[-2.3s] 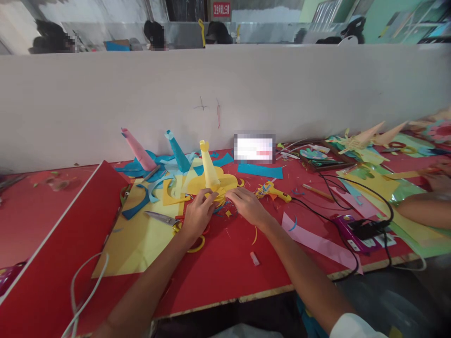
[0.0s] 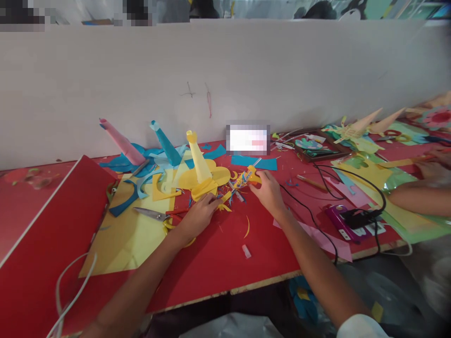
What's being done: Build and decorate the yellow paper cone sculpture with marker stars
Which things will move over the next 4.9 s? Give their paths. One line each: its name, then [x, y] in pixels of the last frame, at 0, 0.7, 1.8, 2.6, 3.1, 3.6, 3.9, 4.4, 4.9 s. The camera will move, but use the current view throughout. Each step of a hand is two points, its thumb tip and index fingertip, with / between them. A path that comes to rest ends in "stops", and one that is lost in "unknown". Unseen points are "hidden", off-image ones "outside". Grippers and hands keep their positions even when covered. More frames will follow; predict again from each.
yellow hot glue gun: [249, 177] [248, 177] [248, 178] [263, 181] stops
yellow paper strip: [225, 197] [225, 198] [224, 198] [223, 200] [224, 203] [223, 202] [224, 203] [208, 180] [216, 187]
left hand: [213, 205]/[224, 202] [213, 206]/[224, 203] [214, 206]/[224, 201] [218, 208]/[217, 200] [217, 210]/[216, 203] [219, 210]/[213, 209] [215, 205]/[215, 209] [204, 189]/[202, 197] [212, 195]/[209, 201]
right hand: [250, 181]/[252, 176] [250, 182]/[251, 178] [251, 184]/[250, 178] [263, 180]/[266, 177] [242, 159]/[236, 160] [254, 163]/[250, 165] [254, 163]/[248, 169] [226, 181]/[220, 195] [216, 188]/[217, 190]

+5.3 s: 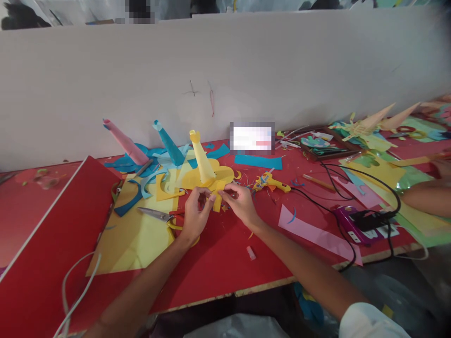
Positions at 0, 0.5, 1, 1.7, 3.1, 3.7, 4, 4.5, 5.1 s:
yellow paper strip: [217, 200] [213, 202] [213, 204] [214, 204] [220, 199] [226, 194] [219, 189] stops
left hand: [214, 195]/[210, 196] [211, 194]/[209, 197] [210, 193]/[207, 197] [214, 193]/[209, 200] [223, 200]/[216, 208] [226, 204]/[219, 211] [222, 200]/[215, 208] stops
right hand: [217, 191]/[221, 196] [213, 195]/[215, 201] [216, 193]/[218, 200] [215, 195]/[215, 201] [221, 188]/[227, 197] [233, 179]/[233, 186] [241, 175]/[241, 186] [240, 179]/[239, 185] [239, 178]/[242, 195]

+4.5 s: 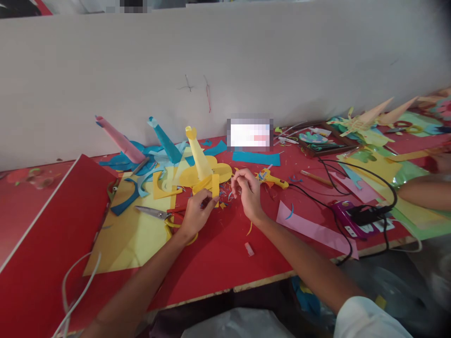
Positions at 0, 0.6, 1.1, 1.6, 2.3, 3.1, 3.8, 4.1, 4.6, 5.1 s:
yellow paper strip: [216, 186] [215, 186] [220, 192] [221, 190] [219, 189] [221, 190] [217, 186] [220, 191] [225, 188] [222, 185]
right hand: [237, 176]/[236, 182] [236, 175]/[240, 192] [220, 185]/[223, 189] [223, 183]/[229, 194] [236, 173]/[237, 188] [225, 180]/[226, 186] [225, 181]/[227, 195] [221, 184]/[224, 192] [234, 173]/[234, 182] [219, 186]/[221, 193]

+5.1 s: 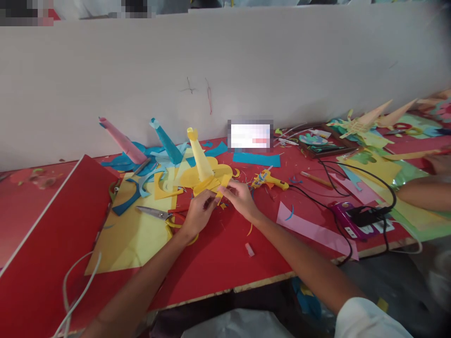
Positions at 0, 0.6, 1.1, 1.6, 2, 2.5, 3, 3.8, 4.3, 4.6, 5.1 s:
yellow paper strip: [223, 186] [223, 187] [221, 187] [221, 187] [218, 189] [220, 188] [221, 187] [213, 187] stops
left hand: [218, 197]/[215, 204] [216, 195]/[214, 202] [214, 192]/[212, 198] [213, 192]/[212, 198] [216, 194]/[215, 192] [212, 193]/[213, 200] [212, 194]/[211, 203] [202, 189]/[203, 193] [204, 188]/[206, 187] [219, 200]/[219, 199] [216, 197]/[216, 201]
right hand: [220, 187]/[222, 193] [227, 179]/[230, 188] [231, 176]/[232, 187] [232, 175]/[232, 188] [227, 180]/[228, 191] [227, 179]/[227, 189] [228, 178]/[227, 189] [240, 171]/[233, 179] [243, 169]/[222, 167] [237, 176]/[214, 170] [223, 188]/[208, 179]

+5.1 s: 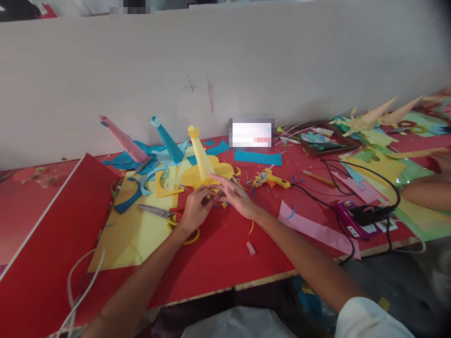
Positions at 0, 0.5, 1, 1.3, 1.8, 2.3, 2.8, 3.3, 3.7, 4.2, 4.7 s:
yellow hot glue gun: [271, 177] [271, 177] [271, 177] [271, 177] [271, 177] [271, 177] [272, 179] [280, 168] [246, 160] [228, 173] [234, 175]
yellow paper strip: [214, 186] [213, 187] [203, 189] [203, 189] [203, 189] [203, 189] [203, 189] [200, 189] [199, 189] [198, 189] [202, 192]
left hand: [217, 196]/[217, 199] [206, 188]/[202, 199] [206, 167]/[191, 145] [208, 161]/[204, 151] [217, 186]/[206, 183] [213, 189]/[211, 187] [182, 188]/[179, 185] [204, 188]/[206, 186] [210, 194]/[211, 189] [205, 187]/[204, 193] [177, 180]/[176, 171]
right hand: [225, 186]/[209, 178] [240, 171]/[234, 174] [230, 180]/[225, 182] [229, 181]/[224, 184] [231, 180]/[226, 183] [249, 168]/[242, 169] [270, 189]/[279, 181] [274, 177]/[283, 169] [238, 172]/[250, 163] [224, 182]/[232, 179] [231, 184]/[236, 177]

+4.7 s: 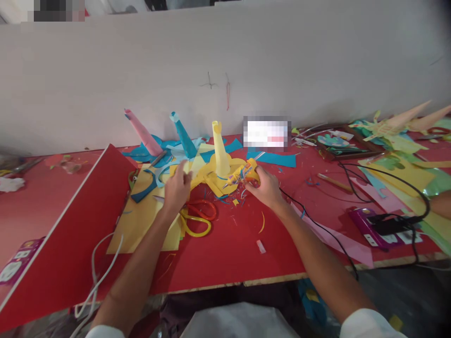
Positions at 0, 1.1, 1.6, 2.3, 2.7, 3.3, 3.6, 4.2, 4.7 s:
yellow paper strip: [214, 187] [215, 185] [215, 190] [214, 186] [208, 191] [212, 194] [212, 194] [214, 196] hidden
left hand: [192, 173]/[190, 164] [212, 183]/[216, 181] [214, 186]/[215, 186] [207, 178]/[208, 180] [183, 177]/[189, 167] [203, 190]/[218, 186] [202, 190]/[218, 186] [213, 193]/[216, 194] [213, 194]/[213, 195]

